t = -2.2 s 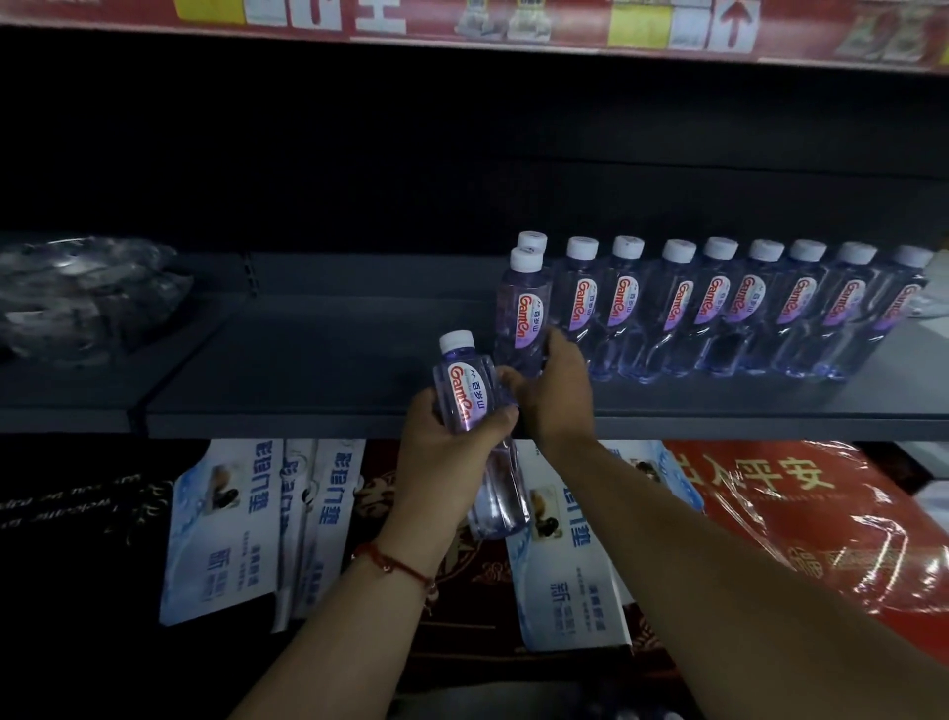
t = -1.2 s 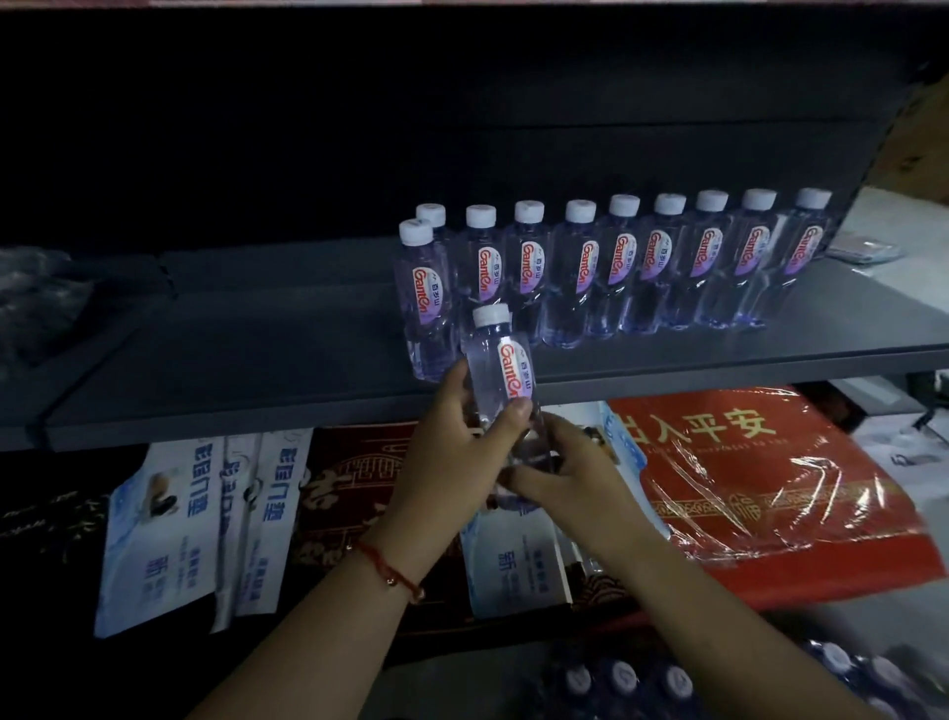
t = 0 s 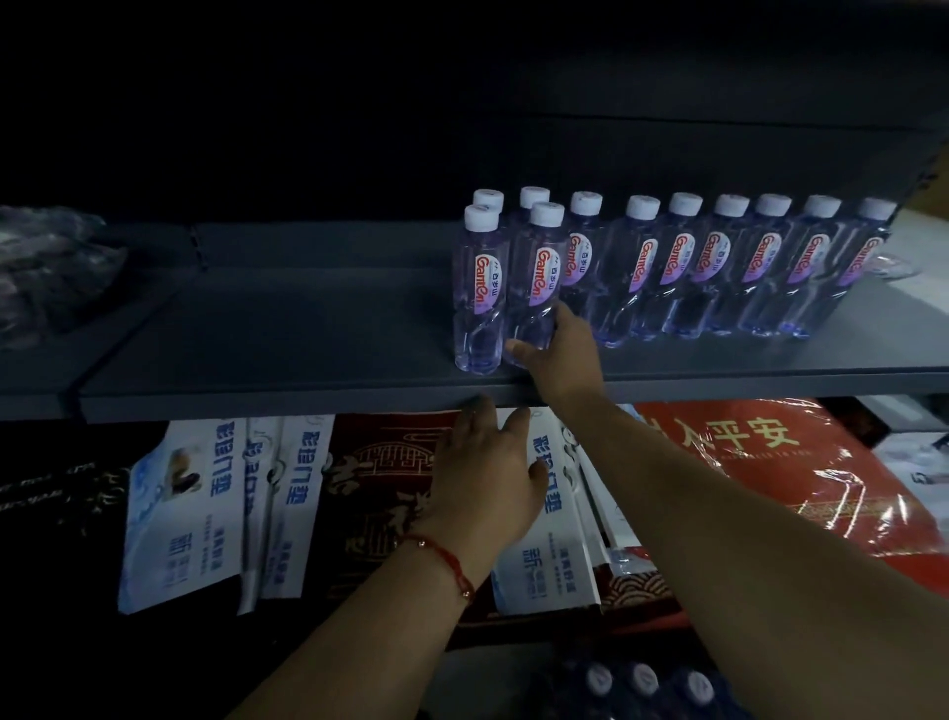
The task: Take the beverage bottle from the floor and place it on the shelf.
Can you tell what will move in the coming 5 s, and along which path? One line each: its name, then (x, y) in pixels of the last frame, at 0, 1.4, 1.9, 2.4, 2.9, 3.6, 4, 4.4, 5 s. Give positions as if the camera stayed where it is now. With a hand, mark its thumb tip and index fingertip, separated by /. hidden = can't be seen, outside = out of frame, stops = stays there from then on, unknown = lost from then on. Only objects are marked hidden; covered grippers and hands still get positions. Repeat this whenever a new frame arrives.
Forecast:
clear purple Ganten water bottle: hidden outside outside outside (881, 695) (695, 546) (673, 584) (694, 499) (610, 293)
clear purple Ganten water bottle: hidden hidden hidden (755, 694) (706, 708) (584, 636) (540, 565) (568, 495) (513, 387)
left hand: (543, 456)/(523, 400) outside/(723, 681) (700, 686)/(698, 673) (782, 662)/(754, 639) (847, 573)/(793, 574) (651, 485)/(641, 493) (552, 399)/(565, 454) (621, 525)/(581, 454) (564, 393)/(520, 345)
right hand: (507, 348)/(529, 311) outside outside (848, 681)/(857, 673) (936, 557)/(878, 565) (667, 585)/(647, 549) (664, 613)/(591, 574) (671, 524)/(628, 508) (583, 335)/(590, 316)

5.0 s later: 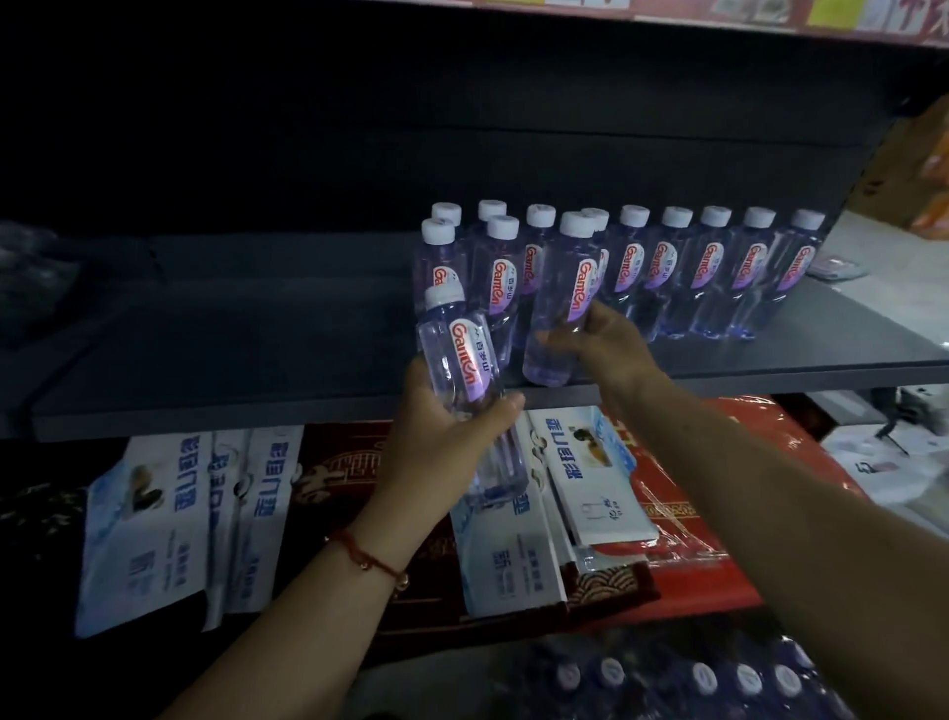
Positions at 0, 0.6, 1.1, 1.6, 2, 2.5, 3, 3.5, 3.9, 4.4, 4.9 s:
clear purple Ganten water bottle: (564, 301) (543, 301) stops
clear purple Ganten water bottle: (472, 393) (466, 392) (498, 401) (605, 393) (634, 346) (593, 301) (589, 293) (582, 296) stops
clear purple Ganten water bottle: (689, 704) (689, 704) (689, 704) (689, 704) (689, 704) (689, 704) (689, 704) (689, 704) (689, 704) (688, 707) (708, 699)
clear purple Ganten water bottle: hidden hidden hidden hidden hidden hidden hidden (642, 708) (625, 707) (610, 707) (676, 687)
left hand: (517, 398)/(474, 354) (512, 394)/(467, 354) (542, 414)/(495, 364) (629, 423)/(599, 348) (558, 445)/(542, 383) (553, 447)/(540, 376) (553, 453)/(542, 382) (653, 569)/(654, 495) (653, 680)/(669, 629) (607, 689)/(607, 664) (669, 659)/(645, 627)
right hand: (539, 342)/(546, 323) (523, 366)/(538, 327) (541, 455)/(536, 395) (592, 474)/(591, 438) (608, 407)/(611, 385) (570, 365)/(582, 340) (560, 353)/(599, 308) (674, 530)/(702, 464) outside/(778, 660) (692, 691)/(697, 663) (738, 663)/(741, 663)

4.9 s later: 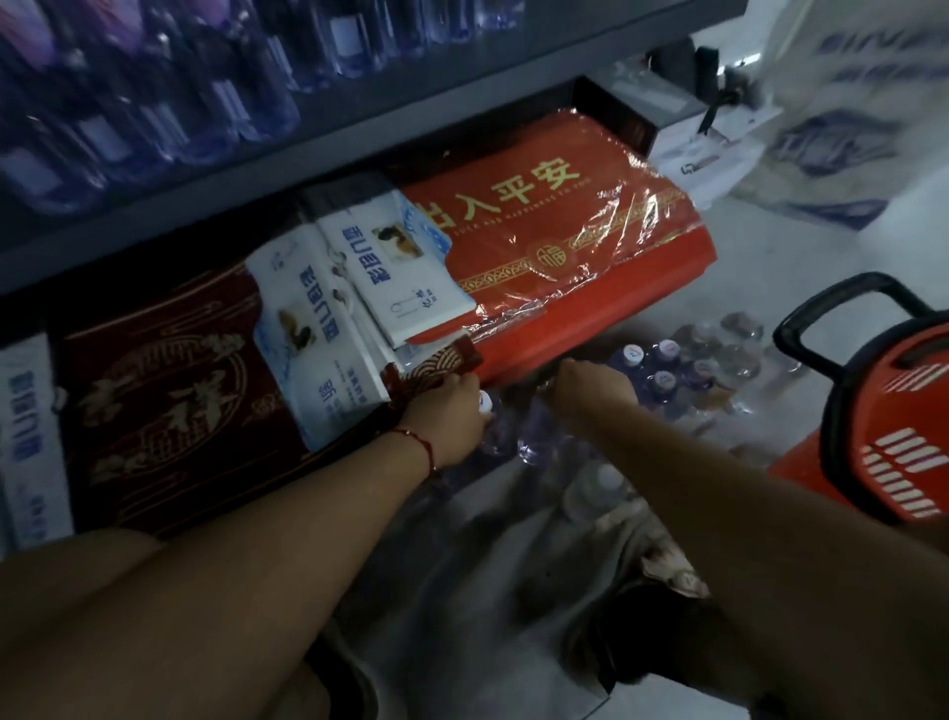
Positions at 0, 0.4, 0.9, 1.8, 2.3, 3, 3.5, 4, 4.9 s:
clear purple Ganten water bottle: (540, 426) (534, 313) (448, 312) (395, 238) (429, 177) outside outside outside outside
clear purple Ganten water bottle: (486, 430) (462, 407) (297, 462) (307, 322) (305, 242) (205, 142) (193, 128) (187, 142) (333, 124)
left hand: (493, 410)/(472, 393) (390, 242)/(412, 264) (456, 288)/(443, 312) (233, 129)/(319, 216) (388, 253)/(338, 220) (289, 188)/(221, 147) (282, 182)/(217, 147) (272, 149)/(211, 145) (370, 128)/(367, 135)
right hand: (554, 387)/(562, 386) (551, 213)/(577, 261) (422, 100)/(378, 187) (360, 287)/(351, 300) (406, 231)/(394, 240) (293, 60)/(305, 39) (290, 78)/(304, 43) (252, 53)/(271, 8) (371, 238)/(356, 166)

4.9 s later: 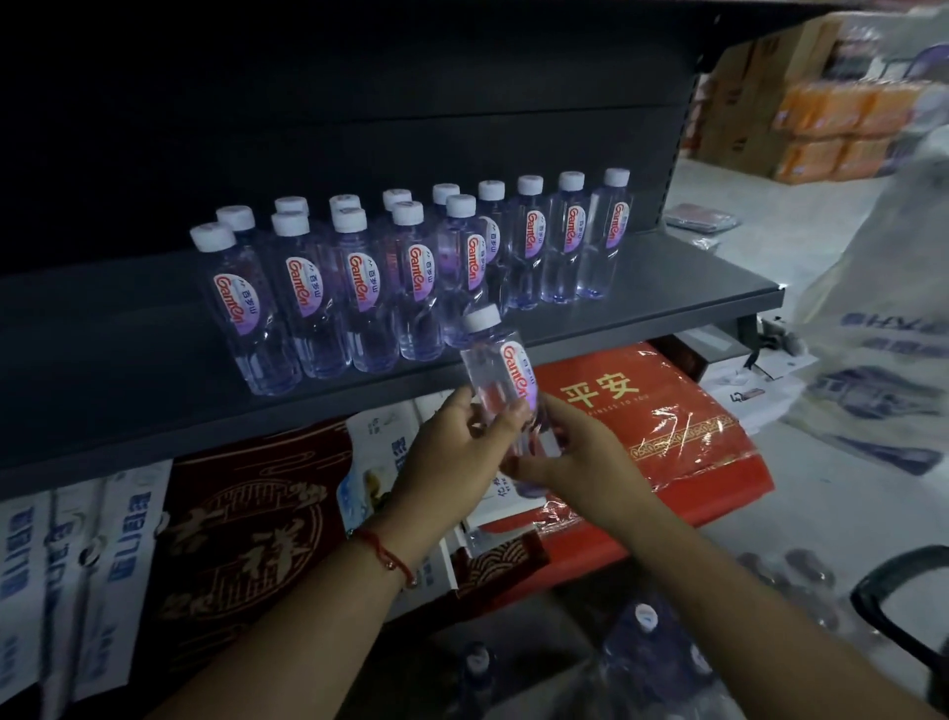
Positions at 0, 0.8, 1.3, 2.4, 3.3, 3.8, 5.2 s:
clear purple Ganten water bottle: (507, 398) (514, 268) (507, 263) stops
clear purple Ganten water bottle: hidden hidden hidden (690, 666) (698, 563) (623, 550) (618, 416)
clear purple Ganten water bottle: hidden hidden hidden (635, 643) (659, 596) (518, 583) (511, 408)
left hand: (527, 398)/(513, 390) (478, 441)/(456, 384) (485, 460)/(467, 399) (641, 626)/(642, 612) (654, 474)/(643, 489) (602, 491)/(595, 494) (557, 416)/(511, 392)
right hand: (506, 466)/(505, 413) (499, 331)/(506, 299) (506, 347)/(519, 296) (702, 659)/(700, 662) (689, 501)/(728, 538) (587, 420)/(621, 466) (578, 444)/(571, 432)

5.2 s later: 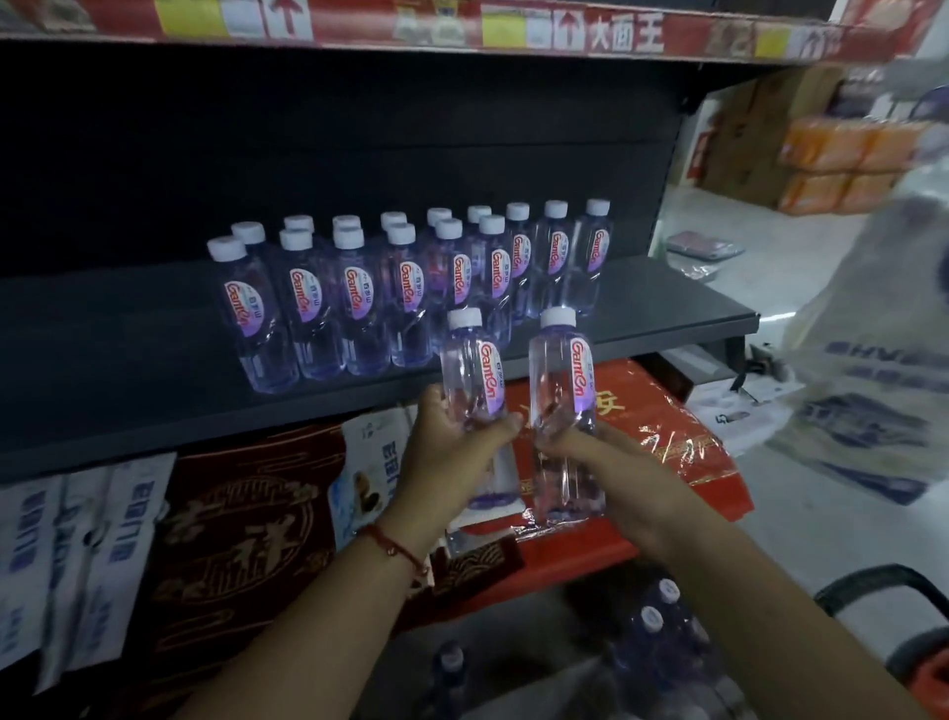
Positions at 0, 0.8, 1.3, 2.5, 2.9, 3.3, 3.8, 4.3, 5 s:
clear purple Ganten water bottle: (565, 416) (537, 287) (535, 282) stops
clear purple Ganten water bottle: (479, 408) (462, 355) (459, 361) (572, 388) (598, 366) (602, 298) (570, 277) (566, 276) (569, 296)
left hand: (521, 417)/(483, 396) (490, 393)/(453, 358) (493, 386)/(453, 362) (560, 382)/(558, 385) (494, 421)/(479, 371) (494, 411)/(471, 360) (497, 406)/(471, 357) (493, 408)/(471, 356) (523, 513)/(523, 450)
right hand: (534, 440)/(532, 432) (519, 321)/(527, 308) (522, 337)/(537, 313) (559, 457)/(558, 429) (579, 428)/(575, 410) (562, 349)/(576, 332) (548, 328)/(571, 308) (555, 333)/(573, 315) (587, 534)/(612, 467)

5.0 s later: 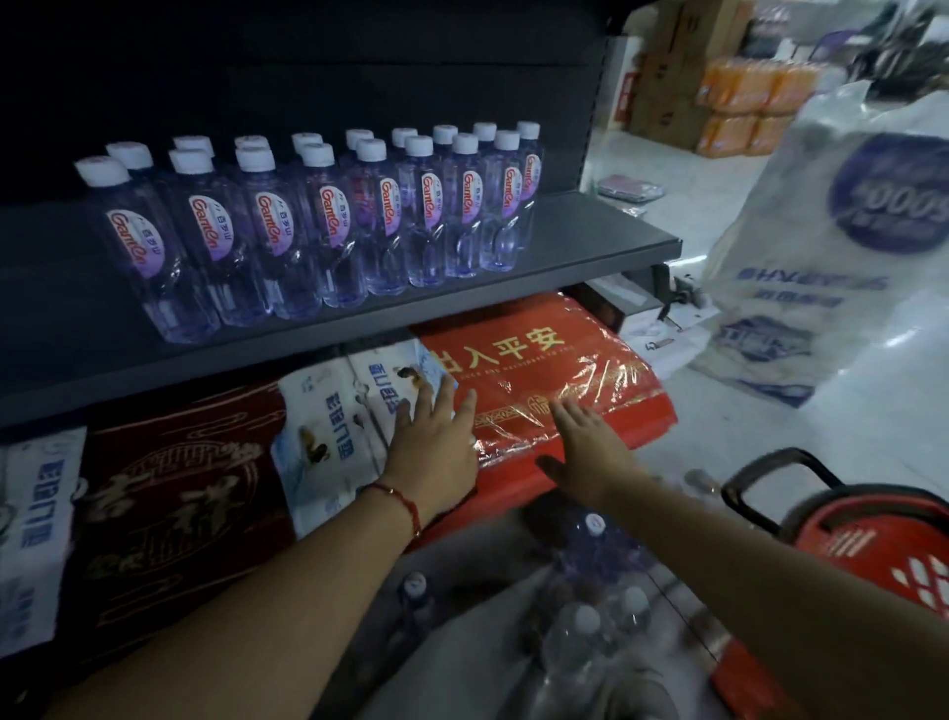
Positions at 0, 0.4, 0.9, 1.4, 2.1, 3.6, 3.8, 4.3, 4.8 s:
clear purple Ganten water bottle: (587, 546) (587, 546) (587, 546) (589, 542) (517, 507) (533, 382) (533, 398) (564, 345) (530, 268)
clear purple Ganten water bottle: (414, 612) (412, 616) (410, 622) (422, 638) (451, 465) (442, 421) (442, 416) (469, 336) (425, 309)
left hand: (473, 440)/(469, 381) (447, 595)/(461, 532) (416, 603)/(421, 576) (449, 606)/(445, 589) (439, 418)/(461, 393) (404, 281)/(412, 312) (402, 269)/(418, 301) (521, 344)/(482, 324) (437, 341)/(412, 299)
right hand: (535, 454)/(555, 390) (542, 580)/(563, 531) (549, 582)/(578, 537) (581, 545)/(587, 526) (524, 467)/(545, 478) (520, 399)/(490, 411) (517, 403)/(480, 410) (551, 349)/(532, 365) (510, 311)/(510, 299)

